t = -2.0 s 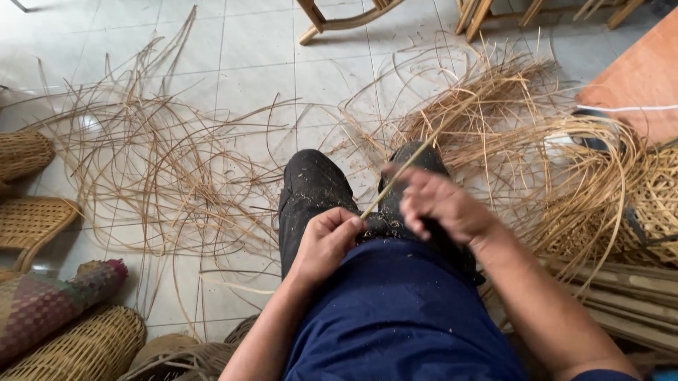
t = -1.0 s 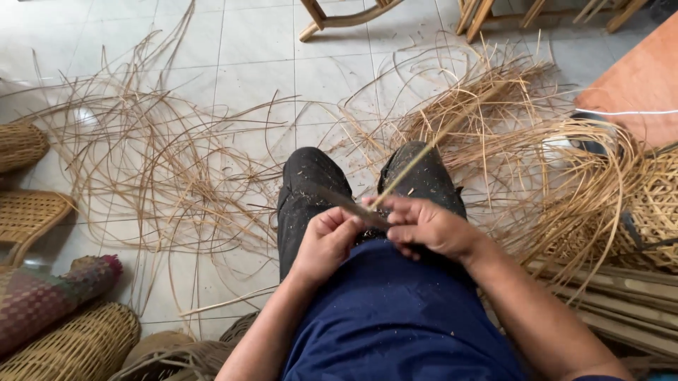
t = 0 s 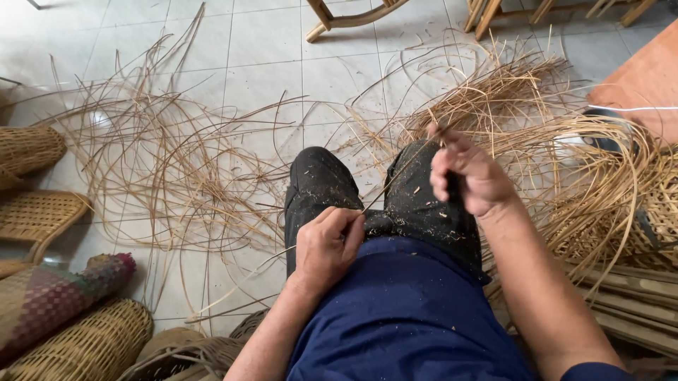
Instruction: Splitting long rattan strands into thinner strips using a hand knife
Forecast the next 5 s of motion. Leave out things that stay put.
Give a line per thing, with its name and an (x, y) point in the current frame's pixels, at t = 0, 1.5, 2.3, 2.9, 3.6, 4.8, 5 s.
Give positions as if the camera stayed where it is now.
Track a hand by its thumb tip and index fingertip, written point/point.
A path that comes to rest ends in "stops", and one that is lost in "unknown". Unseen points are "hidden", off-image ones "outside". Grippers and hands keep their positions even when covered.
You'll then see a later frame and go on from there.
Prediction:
black-handled knife: (442, 140) (369, 209) (363, 201) (361, 208) (389, 169) (362, 203) (390, 177)
long rattan strand: (405, 166) (400, 168) (389, 161) (386, 165) (390, 159) (404, 171) (397, 169)
left hand: (361, 218)/(361, 220) (367, 218)/(373, 218) (369, 212)/(369, 224) (373, 216)/(375, 209) (363, 215)/(371, 206) (370, 215)/(369, 220) (366, 216)/(369, 209)
right hand: (440, 161)/(426, 129) (385, 223)/(367, 192) (379, 221)/(373, 178) (380, 225)/(369, 181) (407, 195)/(389, 168) (373, 220)/(363, 184) (392, 198)/(383, 171)

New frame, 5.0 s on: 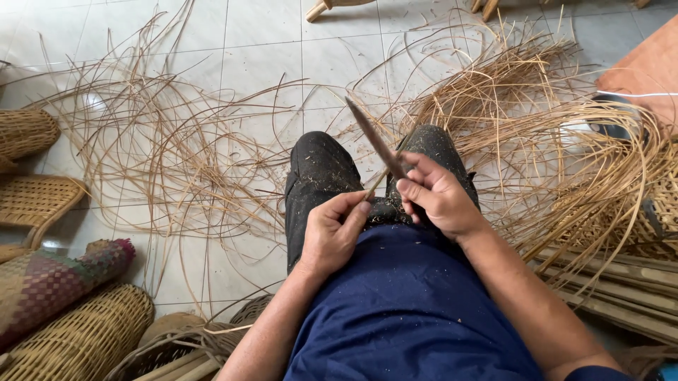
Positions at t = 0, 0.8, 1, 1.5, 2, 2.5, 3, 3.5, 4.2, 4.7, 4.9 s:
black-handled knife: (393, 166) (444, 115) (366, 193) (396, 163) (521, 95) (377, 192) (381, 181) (414, 148) (369, 204) (372, 203) (430, 147)
long rattan strand: (400, 159) (405, 154) (394, 143) (399, 146) (395, 148) (411, 150) (401, 163) (399, 160) (399, 162) (407, 173) (398, 171)
left hand: (369, 206)/(372, 200) (364, 206)/(370, 200) (360, 201)/(367, 212) (362, 200)/(374, 208) (349, 206)/(360, 208) (359, 211)/(366, 219) (354, 214)/(360, 226) (348, 220)/(355, 231) (364, 207)/(357, 214) (359, 211)/(354, 214) (356, 220)/(352, 219)
right hand: (396, 189)/(386, 160) (438, 146)/(427, 113) (393, 205)/(370, 172) (409, 194)/(389, 163) (527, 84)/(518, 66) (392, 205)/(375, 175) (397, 200)/(378, 170) (425, 172)/(404, 145) (391, 218)/(370, 184) (394, 212)/(371, 183) (432, 167)/(417, 138)

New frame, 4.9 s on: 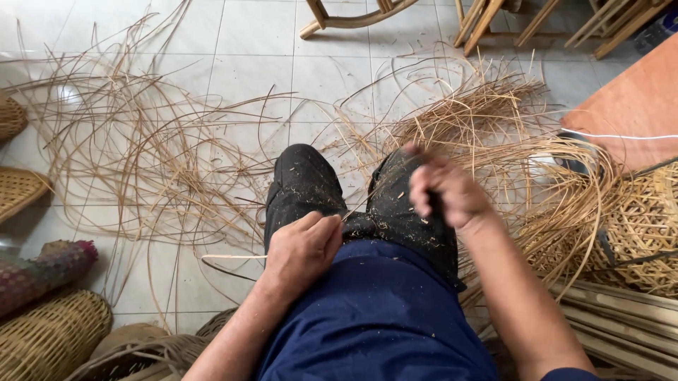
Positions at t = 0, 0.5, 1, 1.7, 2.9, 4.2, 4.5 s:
black-handled knife: (418, 159) (415, 159) (378, 188) (391, 179) (374, 187) (352, 200) (353, 197)
long rattan strand: (387, 180) (384, 178) (383, 171) (385, 182) (397, 171) (390, 169) (386, 163)
left hand: (343, 225)/(340, 224) (339, 230)/(341, 233) (336, 217)/(338, 227) (346, 228)/(349, 237) (350, 215)/(355, 227) (365, 208)/(366, 211) (358, 209)/(359, 213)
right hand: (419, 179)/(406, 149) (417, 178)/(401, 153) (397, 209)/(377, 179) (405, 196)/(388, 167) (389, 203)/(373, 178) (367, 216)/(356, 183) (366, 215)/(357, 177)

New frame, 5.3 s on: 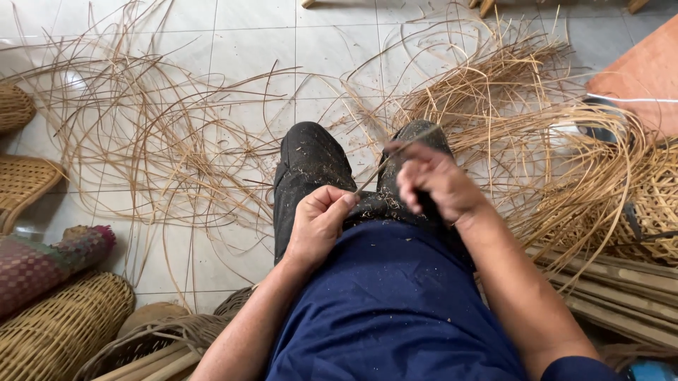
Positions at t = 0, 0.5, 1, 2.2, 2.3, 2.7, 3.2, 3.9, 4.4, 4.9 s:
black-handled knife: (392, 150) (420, 136) (473, 120) (427, 131) (427, 132) (362, 197) (372, 186) (441, 127) (410, 151) (404, 156)
long rattan strand: (394, 153) (394, 153) (399, 159) (396, 164) (396, 165) (402, 162) (401, 167) (396, 162) (397, 165) (393, 168)
left hand: (352, 199)/(355, 203) (355, 200)/(357, 198) (346, 202)/(350, 203) (347, 219)/(351, 226) (347, 218)/(351, 226) (360, 206)/(361, 215) (356, 212)/(358, 220) (345, 215)/(349, 224) (350, 216)/(353, 224) (346, 223)/(350, 229)
right hand: (405, 174)/(388, 145) (420, 153)/(406, 125) (470, 120)/(458, 97) (434, 148)/(418, 130) (434, 148)/(418, 130) (385, 204)/(367, 189) (395, 194)/(375, 171) (440, 145)/(427, 121) (417, 170)/(403, 148) (412, 167)/(402, 147)

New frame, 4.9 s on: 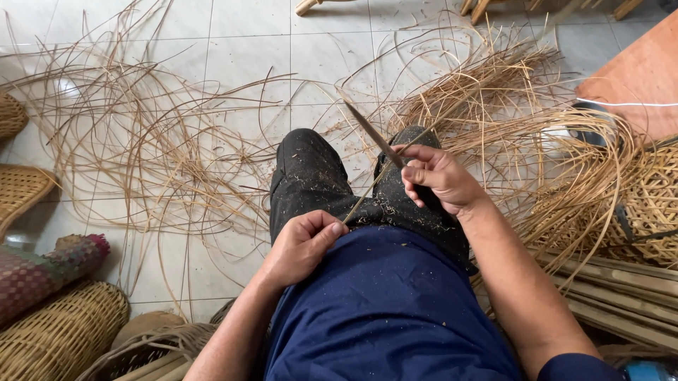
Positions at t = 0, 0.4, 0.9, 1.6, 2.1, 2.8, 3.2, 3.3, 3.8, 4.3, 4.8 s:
black-handled knife: (396, 160) (472, 148) (370, 182) (351, 201) (386, 177) (421, 132) (403, 151) (397, 157) (380, 185) (374, 183) (362, 190)
long rattan strand: (386, 171) (377, 174) (396, 169) (392, 168) (394, 169) (396, 165) (392, 170) (389, 176) (393, 170) (389, 156) (387, 154)
left hand: (340, 227)/(344, 233) (316, 236)/(319, 242) (351, 220)/(351, 215) (344, 207)/(347, 212) (349, 219)/(350, 218) (349, 219)/(354, 216) (348, 226)/(353, 221) (348, 225)/(353, 220) (344, 226)/(348, 222) (362, 219)/(361, 194) (371, 198)/(372, 204)
right hand: (405, 170)/(394, 150) (463, 147)/(452, 133) (389, 198)/(374, 178) (372, 210)/(358, 192) (396, 190)/(380, 168) (427, 155)/(413, 131) (409, 180)/(395, 155) (408, 177)/(392, 153) (392, 199)/(377, 174) (388, 199)/(376, 177) (378, 207)/(368, 177)

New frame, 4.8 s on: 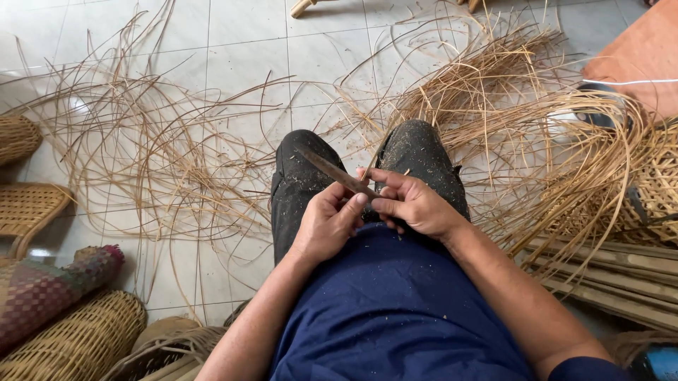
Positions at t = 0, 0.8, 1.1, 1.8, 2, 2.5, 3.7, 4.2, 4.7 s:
black-handled knife: (357, 186) (361, 185) (368, 188) (437, 135) (408, 150) (397, 174) (368, 189) (361, 194) (355, 195)
long rattan strand: (380, 148) (385, 147) (379, 147) (402, 161) (391, 164) (391, 166) (390, 161) (403, 159) (394, 150)
left hand: (366, 194)/(368, 200) (363, 195)/(365, 198) (359, 196)/(366, 199) (346, 214)/(354, 212) (340, 213)/(346, 218) (346, 216)/(348, 226) (346, 212)/(351, 221) (371, 213)/(373, 208) (364, 202)/(364, 210)
right hand: (375, 203)/(363, 173) (374, 203)/(364, 173) (386, 201)/(368, 178) (436, 151)/(423, 127) (410, 175)/(394, 148) (403, 195)/(384, 167) (380, 209)/(362, 177) (378, 210)/(363, 185) (369, 211)/(355, 181)

